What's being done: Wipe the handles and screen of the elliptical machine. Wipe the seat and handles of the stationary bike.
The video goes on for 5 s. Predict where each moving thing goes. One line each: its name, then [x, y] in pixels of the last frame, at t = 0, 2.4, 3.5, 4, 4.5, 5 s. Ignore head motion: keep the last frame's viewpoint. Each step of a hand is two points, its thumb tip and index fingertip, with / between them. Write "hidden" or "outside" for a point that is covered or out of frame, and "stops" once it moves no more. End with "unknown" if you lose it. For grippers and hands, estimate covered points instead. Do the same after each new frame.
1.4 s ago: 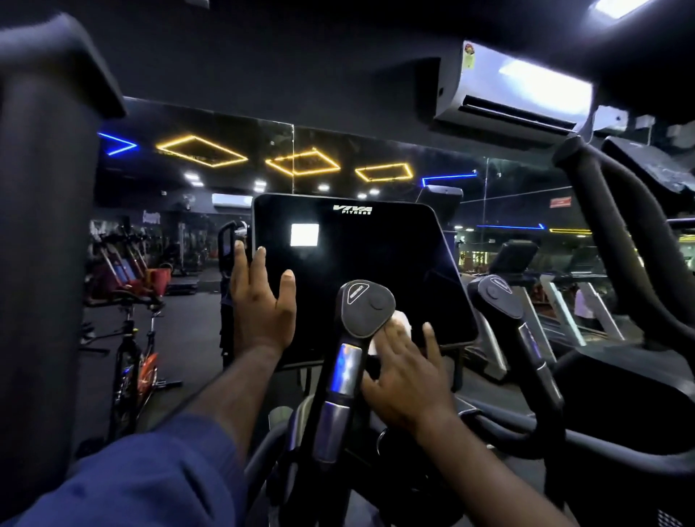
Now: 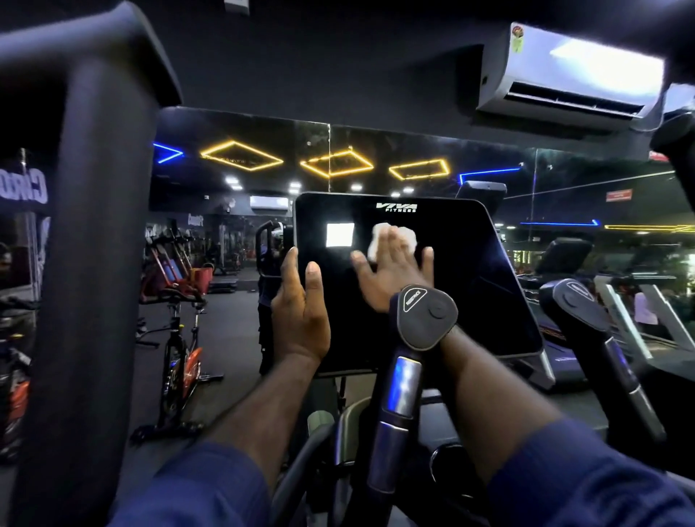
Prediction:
white cleaning wipe: [392, 241] [346, 221] hidden [429, 425] hidden hidden
left hand: [310, 268]/[294, 247] [330, 270]/[309, 252] [352, 280]/[318, 259] [331, 348]/[339, 361] unknown
right hand: [345, 264]/[368, 235] [341, 229]/[349, 203] [414, 348]/[415, 363] [424, 410]/[418, 406] unknown

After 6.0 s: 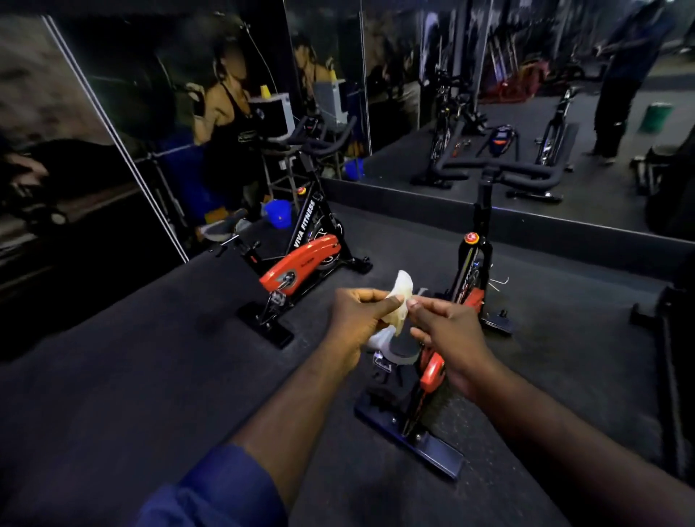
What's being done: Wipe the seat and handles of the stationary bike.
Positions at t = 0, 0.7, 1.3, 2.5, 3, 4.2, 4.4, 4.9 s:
white cleaning wipe: [399, 301] [406, 274] [416, 322] [404, 340] [408, 334] [412, 316] [411, 331] [408, 341]
left hand: [398, 301]/[394, 302] [391, 280]/[396, 275] [402, 308]/[398, 317] stops
right hand: [408, 301]/[402, 299] [414, 272]/[402, 267] [420, 330]/[423, 318] [391, 346]/[400, 339] [398, 337]/[406, 331] [404, 323]/[412, 316] [401, 335]/[411, 329] [405, 346]/[416, 341]

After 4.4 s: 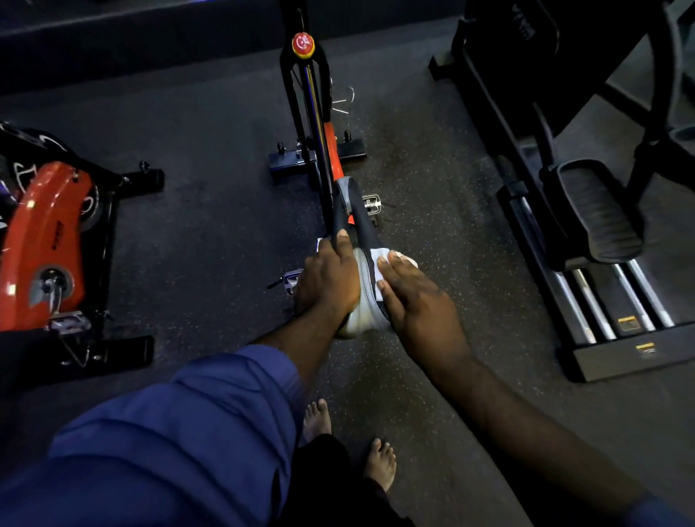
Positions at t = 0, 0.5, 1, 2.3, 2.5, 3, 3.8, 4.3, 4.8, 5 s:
white cleaning wipe: [389, 265] [400, 287] [402, 284] [347, 187] [337, 181] [326, 212] [324, 269] [311, 304] [357, 293] [363, 237]
left hand: [340, 230]/[337, 247] [339, 230]/[335, 250] [339, 230]/[334, 248] [340, 229]/[337, 248] [338, 233]/[337, 251] [272, 261]/[305, 261] [262, 309]/[302, 296] [260, 319]/[299, 309] [313, 251]/[335, 268] [320, 235]/[341, 260]
right hand: [383, 285]/[382, 260] [404, 297]/[411, 277] [400, 278]/[400, 262] [350, 187]/[347, 172] [345, 185]/[336, 172] [348, 238]/[326, 236] [337, 276]/[311, 264] [332, 335]/[303, 319] [375, 310]/[348, 278] [366, 281]/[357, 247]

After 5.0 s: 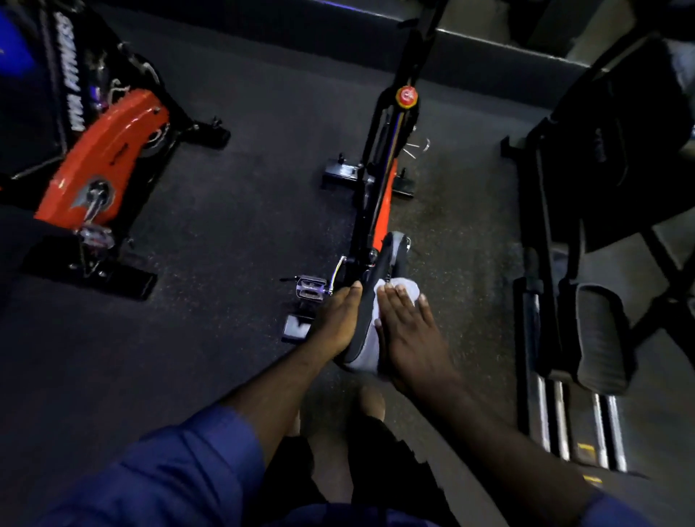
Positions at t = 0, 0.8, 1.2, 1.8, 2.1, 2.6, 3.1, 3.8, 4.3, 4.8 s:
white cleaning wipe: [396, 293] [394, 261] [391, 233] [389, 320] [388, 321] [407, 378] [419, 366] [417, 322] [403, 277] [393, 232]
left hand: [363, 278]/[368, 302] [357, 277]/[364, 290] [357, 277]/[356, 286] [365, 275]/[362, 305] [385, 276]/[363, 312] [391, 283]/[358, 290] [388, 282]/[358, 286] [387, 283]/[359, 293] [390, 279]/[365, 292] [387, 281]/[360, 296]
right hand: [384, 331]/[388, 299] [367, 284]/[388, 252] [385, 254]/[400, 234] [369, 360]/[375, 328] [371, 351]/[372, 326] [393, 380]/[415, 373] [399, 378]/[410, 357] [417, 341]/[407, 323] [402, 291]/[391, 278] [397, 238]/[384, 234]

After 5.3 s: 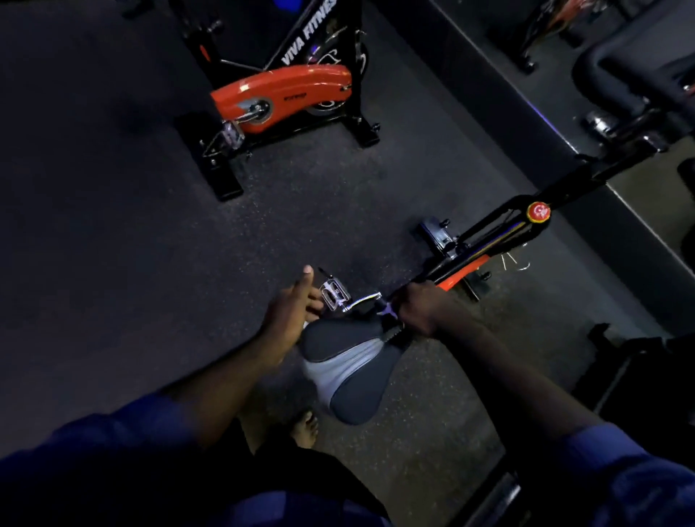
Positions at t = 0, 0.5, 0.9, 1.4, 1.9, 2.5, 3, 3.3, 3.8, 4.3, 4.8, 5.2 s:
white cleaning wipe: [388, 311] [313, 321] [289, 354] [371, 326] [438, 304] [412, 328] [441, 379] [632, 462] outside outside outside [693, 157]
left hand: [308, 266]/[323, 298] [257, 299]/[293, 325] [249, 295]/[288, 322] [350, 285]/[342, 322] [407, 302]/[389, 324] [408, 305]/[400, 328] [486, 344]/[472, 340] [640, 390]/[612, 391] outside outside [674, 157]/[641, 144] [686, 154]/[649, 141]
right hand: [382, 305]/[395, 319] [318, 322]/[317, 336] [323, 399]/[323, 385] [364, 320]/[373, 326] [439, 321]/[441, 306] [390, 356]/[406, 321] [447, 394]/[439, 381] [648, 463]/[641, 453] outside outside outside outside/[691, 163]

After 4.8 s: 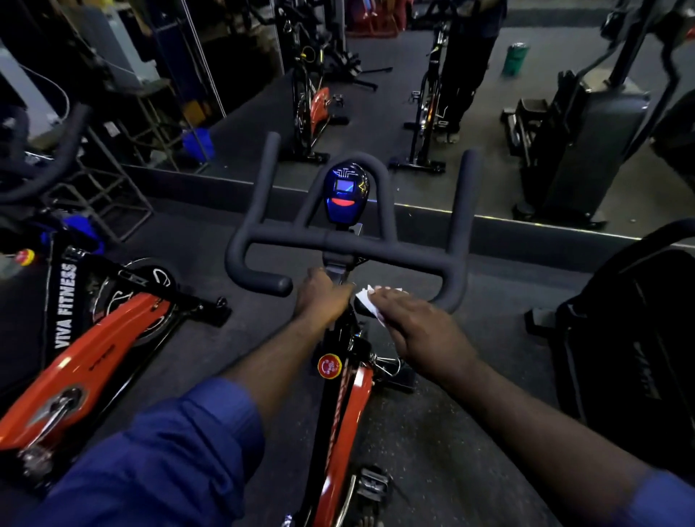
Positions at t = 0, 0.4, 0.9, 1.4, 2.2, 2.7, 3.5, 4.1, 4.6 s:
white cleaning wipe: [371, 302] [351, 296] [362, 295] [392, 297] [442, 300] [441, 302] [478, 295] [390, 238] [365, 245]
left hand: [355, 284]/[332, 279] [366, 270]/[339, 268] [356, 281]/[348, 287] [355, 279]/[349, 289] [357, 280]/[349, 286] [395, 267]/[381, 274] [414, 286]/[398, 300] [439, 312]/[395, 307] [432, 292]/[389, 296]
right hand: [384, 322]/[369, 294] [351, 298]/[360, 295] [352, 310]/[360, 304] [354, 292]/[360, 289] [432, 324]/[435, 293] [423, 329]/[429, 293] [485, 297]/[482, 289] [415, 252]/[394, 245] [379, 255]/[374, 259]

